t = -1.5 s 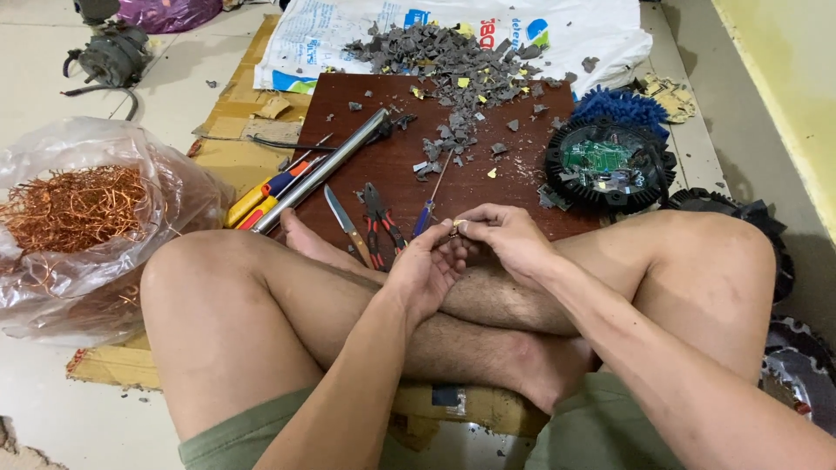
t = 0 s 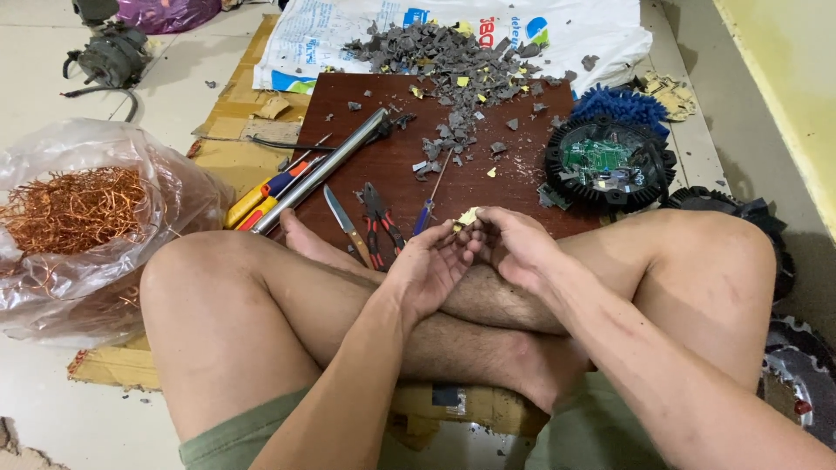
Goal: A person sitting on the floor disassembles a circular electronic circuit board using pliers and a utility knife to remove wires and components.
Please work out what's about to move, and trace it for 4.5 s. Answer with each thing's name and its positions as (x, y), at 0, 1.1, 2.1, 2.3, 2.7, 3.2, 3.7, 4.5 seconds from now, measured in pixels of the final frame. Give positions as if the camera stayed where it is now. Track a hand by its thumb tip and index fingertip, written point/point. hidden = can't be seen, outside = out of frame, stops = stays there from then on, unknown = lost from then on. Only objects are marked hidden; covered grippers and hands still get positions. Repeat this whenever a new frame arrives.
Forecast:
red and black pliers: (378, 218) (378, 218) (378, 218) (378, 211) (399, 202) (451, 195) (467, 203) (456, 225)
small yellow-taped electronic component: (458, 228) (449, 231) (469, 223) (479, 207) (497, 187) (496, 178) (492, 178) (483, 207)
scrap of yellow tape: (468, 217) (493, 182) (515, 157) stops
left hand: (456, 221)/(463, 230) (444, 225)/(446, 240) (431, 235)/(414, 241) (415, 247)/(376, 229) (404, 229)/(386, 231) (431, 237)/(429, 211) (438, 247)/(431, 197) (440, 257)/(425, 229)
right hand: (475, 213)/(472, 214) (490, 185)/(497, 189) (468, 225)/(468, 218) (484, 208)/(480, 204) (504, 187)/(499, 180) (505, 177)/(501, 177) (501, 182)/(497, 178) (484, 205)/(488, 200)

